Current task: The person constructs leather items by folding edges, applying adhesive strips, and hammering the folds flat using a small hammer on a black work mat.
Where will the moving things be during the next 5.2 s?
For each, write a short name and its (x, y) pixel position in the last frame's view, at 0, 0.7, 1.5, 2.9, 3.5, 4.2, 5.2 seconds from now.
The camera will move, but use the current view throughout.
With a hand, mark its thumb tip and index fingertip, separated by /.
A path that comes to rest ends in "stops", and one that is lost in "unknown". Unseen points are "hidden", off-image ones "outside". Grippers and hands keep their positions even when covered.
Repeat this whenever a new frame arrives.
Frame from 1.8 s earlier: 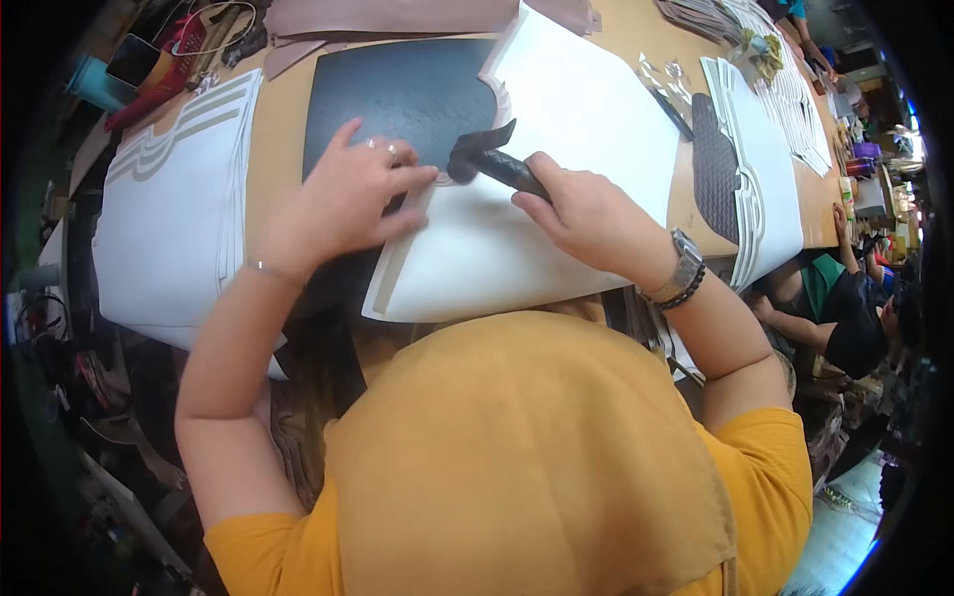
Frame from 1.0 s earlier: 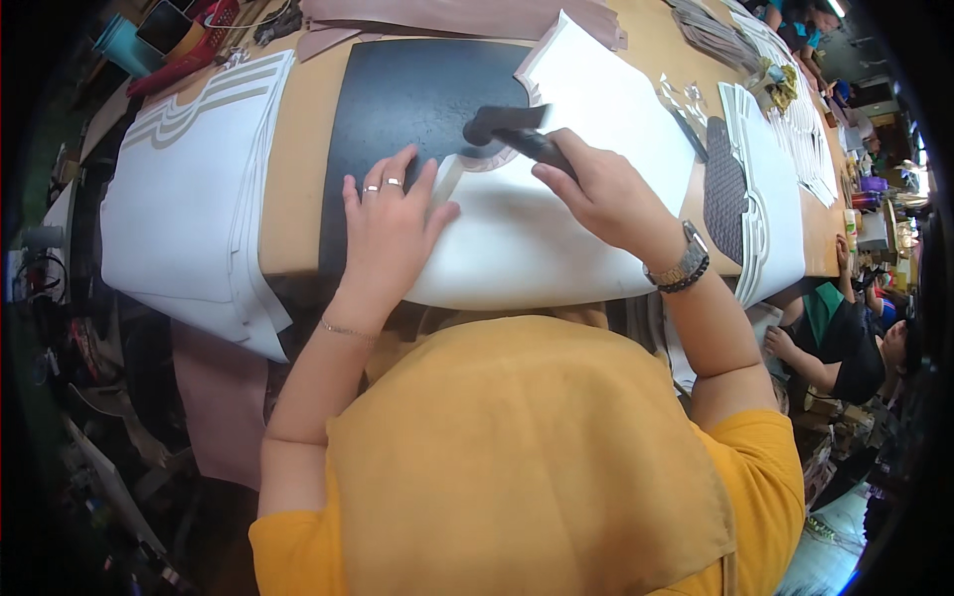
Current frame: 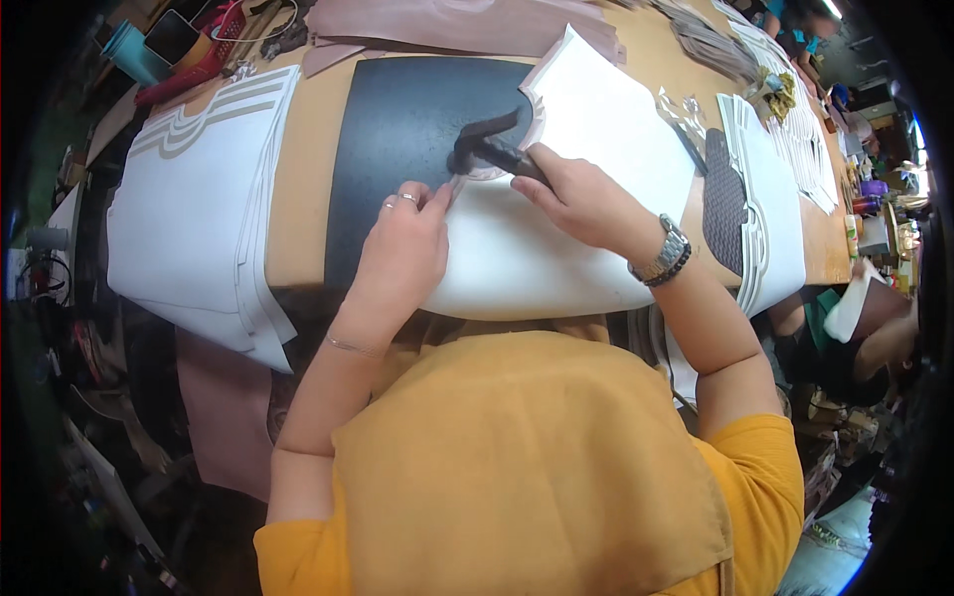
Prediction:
small black hammer: (502, 155) (487, 170) (466, 207) (719, 214) stops
white and pink leather panel: (555, 216) (558, 215) (554, 201) (247, 327) (114, 507) (221, 409) (221, 409)
left hand: (441, 222)/(446, 189) (419, 236)/(425, 206) (406, 258)/(405, 245) (162, 418)/(147, 361) (71, 472)/(67, 446) (238, 367)/(226, 390) (175, 142)/(189, 140)
right hand: (521, 175)/(537, 168) (507, 206)/(526, 193) (489, 228)/(512, 212) (599, 173)/(604, 148) (585, 166)/(587, 140) (584, 175)/(589, 147) (563, 189)/(576, 163)

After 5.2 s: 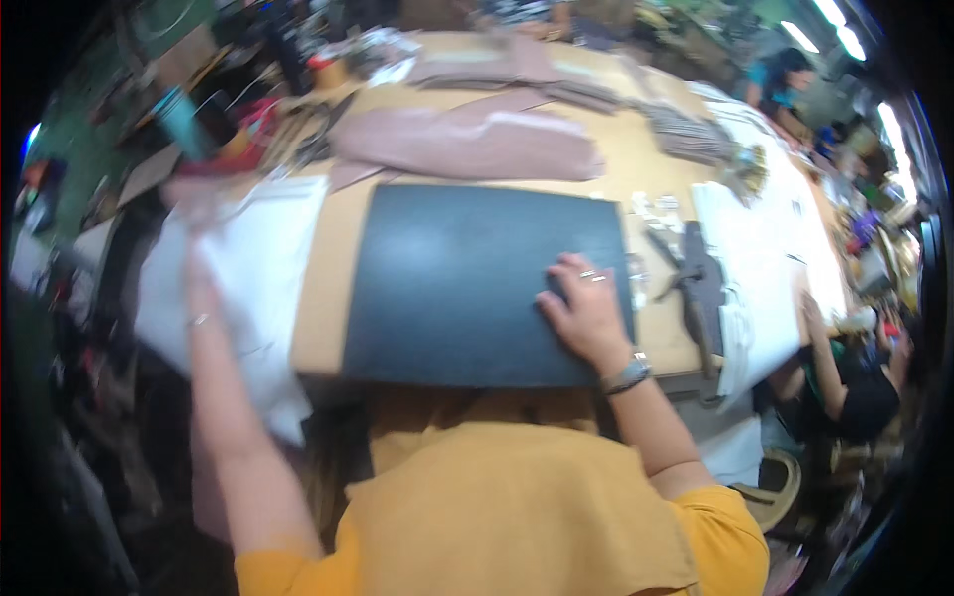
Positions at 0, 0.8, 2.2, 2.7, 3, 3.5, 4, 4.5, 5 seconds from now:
white and pink leather panel: (238, 276) (435, 288) hidden (437, 292) (466, 328) (487, 351) (485, 355) (486, 353) (482, 335)
black thread snips: (665, 249) (658, 221) (557, 288) (641, 266) (563, 276) (538, 296) (518, 300) (534, 250) (522, 257)
left hand: (221, 219)/(231, 220) (506, 381)/(519, 354) unknown
right hand: (551, 299)/(563, 275) (665, 230)/(664, 220) (547, 275)/(545, 303) (643, 245)/(622, 261) (547, 285)/(560, 272) (529, 303)/(541, 289) (528, 308)/(529, 291) (531, 262)/(534, 265) (524, 259)/(521, 277)

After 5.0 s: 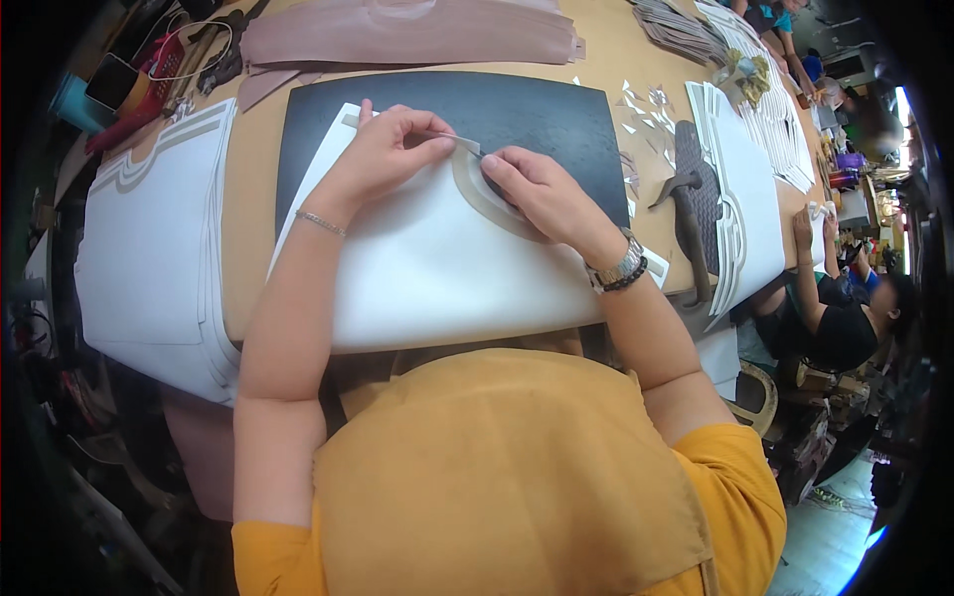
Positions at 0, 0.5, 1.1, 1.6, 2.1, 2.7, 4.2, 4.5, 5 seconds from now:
white and pink leather panel: (440, 253) (442, 255) (434, 262) (428, 267) (400, 220) (377, 201) (399, 158) stops
black thread snips: (484, 159) (488, 165) (528, 130) (596, 183) (570, 238) (619, 238) (560, 174) stops
left hand: (449, 145)/(444, 144) (450, 143)/(449, 142) (425, 130)/(417, 98) (306, 271)/(269, 245) (466, 81)/outside (465, 275)/(441, 191) (482, 322)/(529, 272) unknown
right hand: (487, 160)/(483, 180) (485, 152)/(477, 184) (500, 138)/(511, 137) (566, 193)/(581, 166) (538, 233)/(540, 227) (600, 227)/(566, 230) (530, 158)/(546, 186) (530, 167)/(547, 195) (537, 161)/(558, 191)

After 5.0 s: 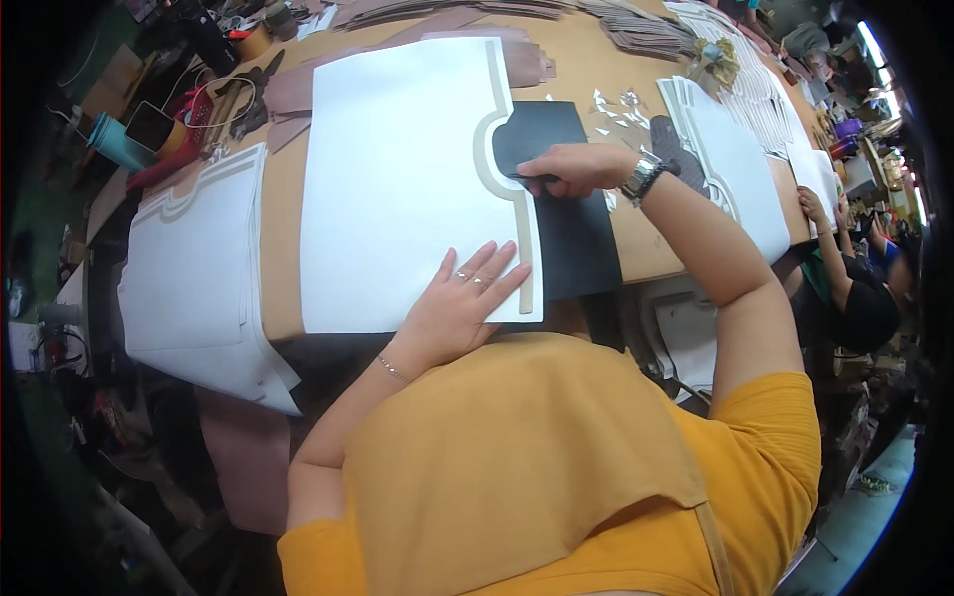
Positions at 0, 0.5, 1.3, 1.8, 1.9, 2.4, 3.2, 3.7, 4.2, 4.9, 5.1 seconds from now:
white and pink leather panel: (410, 186) (408, 190) (410, 192) (407, 194) (407, 194) (407, 195) (414, 184) (414, 184) (425, 202) (466, 250) (467, 254)
black thread snips: (532, 177) (530, 174) (524, 122) (524, 127) (518, 128) (510, 131) (576, 116) (636, 148) stops
right hand: (520, 171)/(544, 195) (517, 167)/(540, 192) (520, 129)/(531, 118) (519, 133)/(529, 124) (515, 135)/(526, 125) (512, 137)/(521, 130) (570, 120)/(578, 113) (528, 169)/(542, 142) (524, 200)/(528, 153) (551, 156)/(542, 145) (555, 160)/(547, 150)

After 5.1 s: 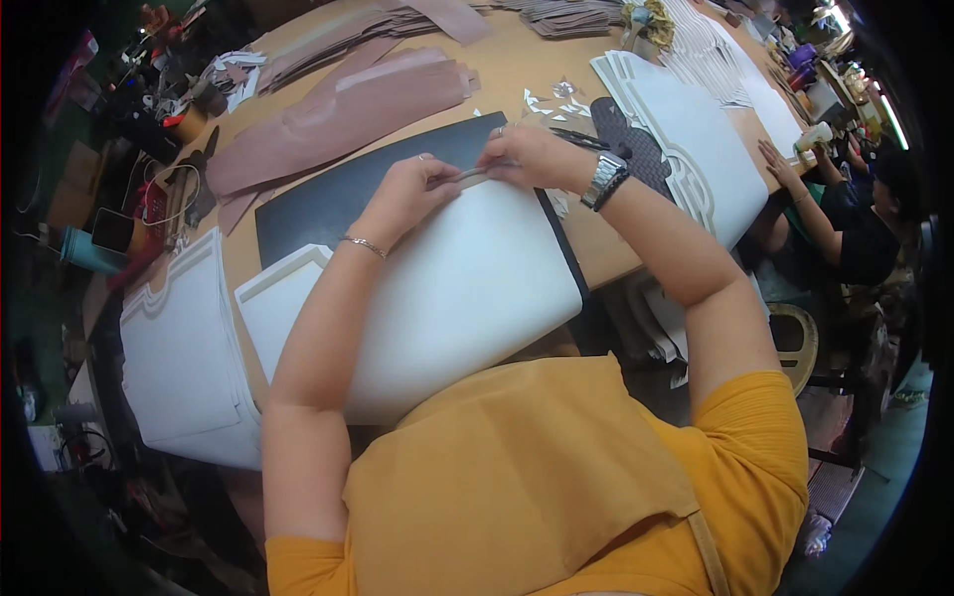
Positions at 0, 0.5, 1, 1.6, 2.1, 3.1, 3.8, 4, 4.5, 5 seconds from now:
small black hammer: (628, 161) (621, 174) (503, 147) (454, 167) (422, 192) (433, 197) (418, 209) (424, 207) (420, 216) (413, 224)
white and pink leather panel: (432, 291) (434, 291) (433, 293) (424, 300) (417, 298) (421, 297) (420, 304) stops
left hand: (456, 191)/(458, 176) (444, 195)/(456, 180) (426, 201)/(432, 191) (420, 216)/(423, 202) (400, 248)/(380, 233) (411, 225)/(410, 221) (408, 237)/(401, 225) (407, 236)/(405, 230) (401, 244)/(399, 238) (395, 247)/(389, 242)
right hand: (496, 176)/(485, 168) (608, 176)/(615, 153) (524, 175)/(532, 168) (481, 189)/(497, 179) (454, 195)/(473, 184) (464, 210)/(483, 197) (454, 212)/(471, 194) (459, 210)/(475, 192) (456, 217)/(471, 201) (451, 216)/(463, 197)

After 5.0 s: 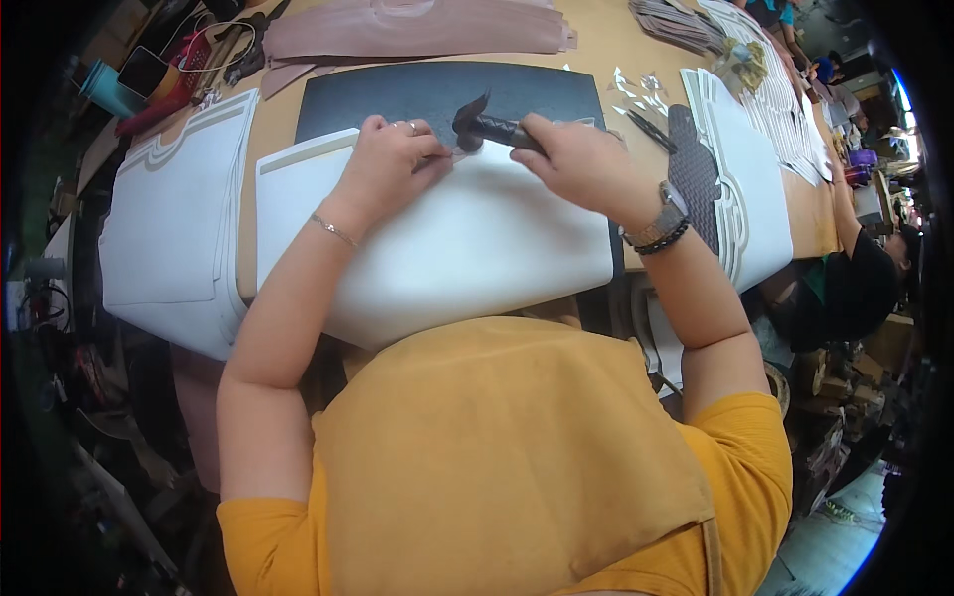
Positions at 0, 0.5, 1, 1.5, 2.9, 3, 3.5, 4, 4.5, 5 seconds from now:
small black hammer: (502, 133) (543, 105) (504, 118) (508, 138) (491, 186) (494, 185) (479, 187) (485, 196) (464, 181) (474, 157)
white and pink leather panel: (444, 235) (490, 204) (491, 207) (519, 212) (515, 221) (514, 220) (511, 218) (511, 217) (506, 216) (513, 206)
left hand: (444, 162)/(439, 155) (461, 148)/(450, 141) (449, 155)/(448, 144) (459, 194)/(451, 183) (426, 210)/(425, 200) (418, 209)/(419, 199) (416, 211)/(414, 206) (410, 215)/(413, 208) (409, 250)/(390, 233) (415, 223)/(391, 190)
right hand: (519, 149)/(534, 137) (548, 131)/(563, 125) (520, 136)/(536, 127) (523, 162)/(539, 153) (510, 216)/(533, 201) (511, 215)/(534, 200) (500, 218)/(522, 202) (502, 227)/(528, 215) (478, 213)/(501, 197) (486, 189)/(509, 177)

